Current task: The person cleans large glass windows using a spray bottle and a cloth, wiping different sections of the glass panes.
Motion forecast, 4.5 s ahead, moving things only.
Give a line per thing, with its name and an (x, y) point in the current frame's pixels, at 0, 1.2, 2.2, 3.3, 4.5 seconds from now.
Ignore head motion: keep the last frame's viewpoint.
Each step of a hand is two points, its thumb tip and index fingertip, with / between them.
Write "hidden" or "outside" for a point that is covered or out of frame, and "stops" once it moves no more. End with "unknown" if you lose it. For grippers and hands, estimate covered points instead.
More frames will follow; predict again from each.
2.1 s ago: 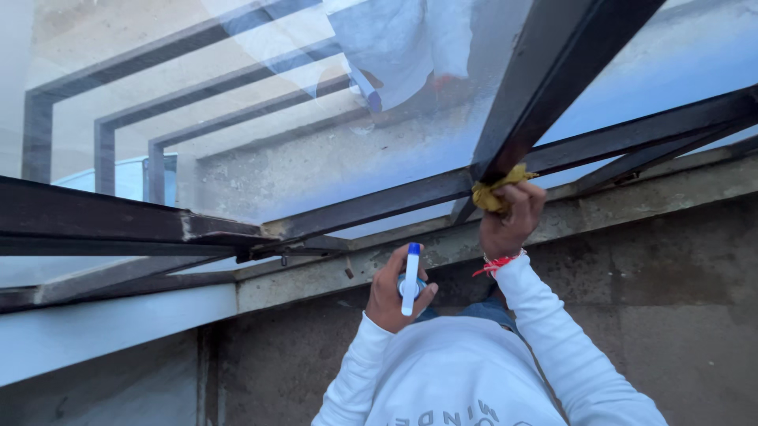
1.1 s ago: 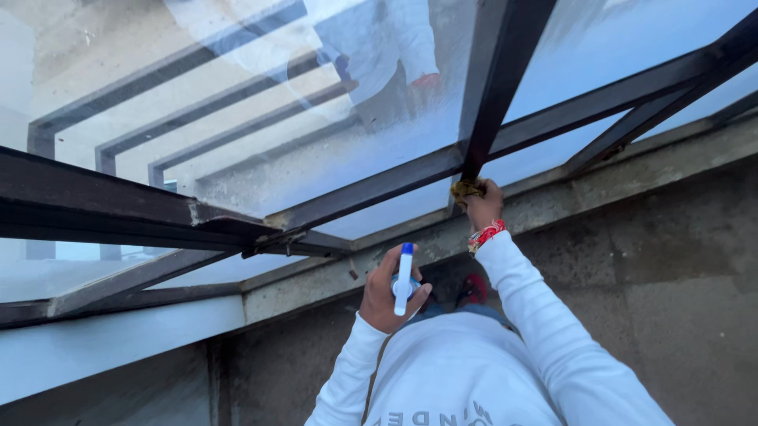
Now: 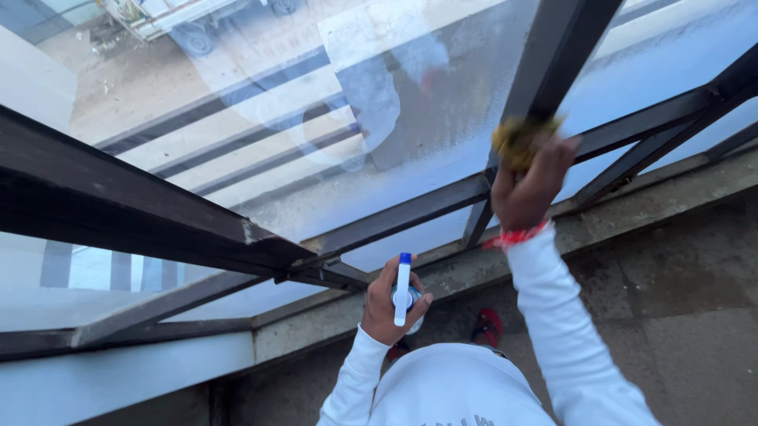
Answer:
spray bottle with white and blue nozzle: (405, 298) (368, 323) (387, 328) (368, 327) (328, 353)
yellow cloth: (523, 140) (461, 197) (492, 222) (374, 228) (370, 232)
left hand: (430, 297)/(413, 256) (393, 321)/(377, 279) (404, 336)/(398, 309) (392, 333)/(386, 290) (348, 351)/(334, 311)
right hand: (505, 147)/(532, 135) (467, 215)/(465, 191) (488, 232)/(505, 218) (389, 247)/(389, 229) (369, 251)/(371, 232)

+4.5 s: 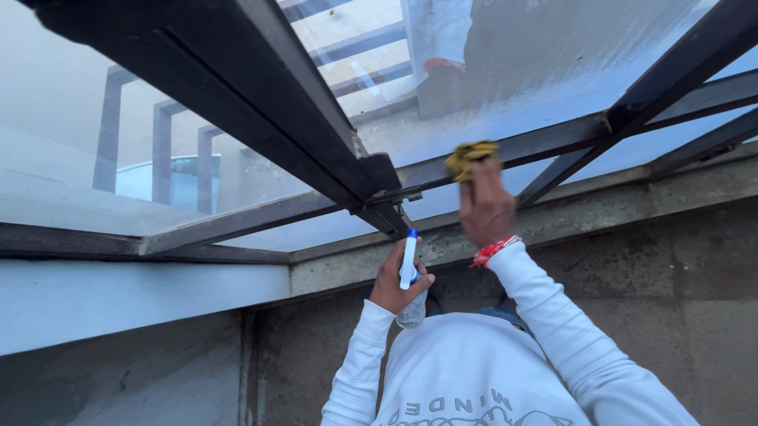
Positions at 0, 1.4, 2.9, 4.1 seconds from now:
spray bottle with white and blue nozzle: (410, 279) (381, 292) (373, 293) (482, 243)
yellow cloth: (471, 160) (445, 240) (438, 189) (593, 105)
left hand: (431, 280)/(419, 240) (396, 298)/(395, 264) (393, 297)/(391, 261) (505, 249)/(498, 203)
right hand: (467, 181)/(473, 160) (453, 248)/(458, 232) (441, 196)/(456, 180) (543, 135)/(589, 106)

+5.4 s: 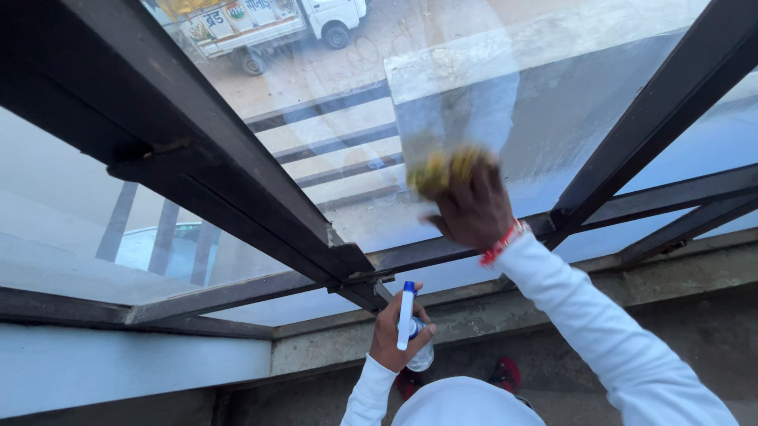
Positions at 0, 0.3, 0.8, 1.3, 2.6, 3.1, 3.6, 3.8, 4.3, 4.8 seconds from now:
spray bottle with white and blue nozzle: (411, 329) (405, 327) (378, 334) (352, 341) (327, 373) (266, 375) (222, 355) (238, 338) (296, 351) (284, 363)
yellow cloth: (448, 173) (611, 83) (488, 177) (374, 230) (360, 216) (390, 322) (351, 336) (352, 331) (282, 147) (349, 247)
left hand: (432, 329)/(418, 285) (432, 323)/(413, 277) (408, 327)/(381, 282) (375, 333)/(346, 297) (351, 368)/(326, 335) (290, 374)/(277, 340) (252, 358)/(239, 322) (265, 339)/(251, 299) (318, 348)/(304, 303) (304, 358)/(289, 316)
right hand: (431, 211)/(443, 170) (535, 129)/(596, 94) (470, 199)/(477, 174) (398, 236)/(389, 219) (369, 242)/(360, 227) (394, 330)/(395, 312) (354, 342)/(352, 325) (360, 338)/(358, 320) (274, 220)/(278, 168) (323, 266)/(334, 233)

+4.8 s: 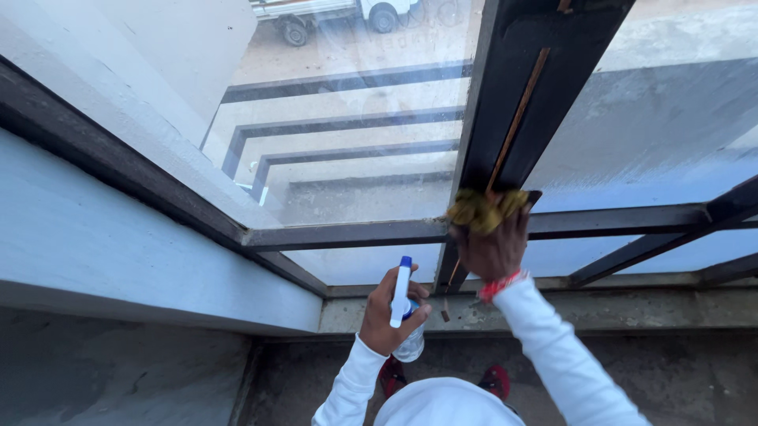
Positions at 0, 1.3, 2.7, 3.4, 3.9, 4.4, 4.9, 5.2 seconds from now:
spray bottle with white and blue nozzle: (405, 308) (391, 338) (395, 348) (363, 341) (335, 334) (343, 333) (372, 322) (379, 320)
yellow cloth: (486, 211) (470, 237) (439, 343) (454, 220) (421, 276) (386, 329) (409, 346) (412, 345)
left hand: (427, 307)/(415, 264) (418, 343)/(408, 294) (408, 359)/(406, 325) (384, 349)/(378, 311) (352, 346)/(354, 311) (358, 345)/(358, 319) (390, 324)/(384, 301) (396, 321)/(392, 303)
right hand: (451, 225)/(474, 193) (470, 248)/(468, 243) (441, 347)/(443, 336) (429, 245)/(435, 228) (414, 292)/(420, 278) (390, 346)/(388, 324) (417, 364)/(410, 342) (419, 362)/(413, 340)

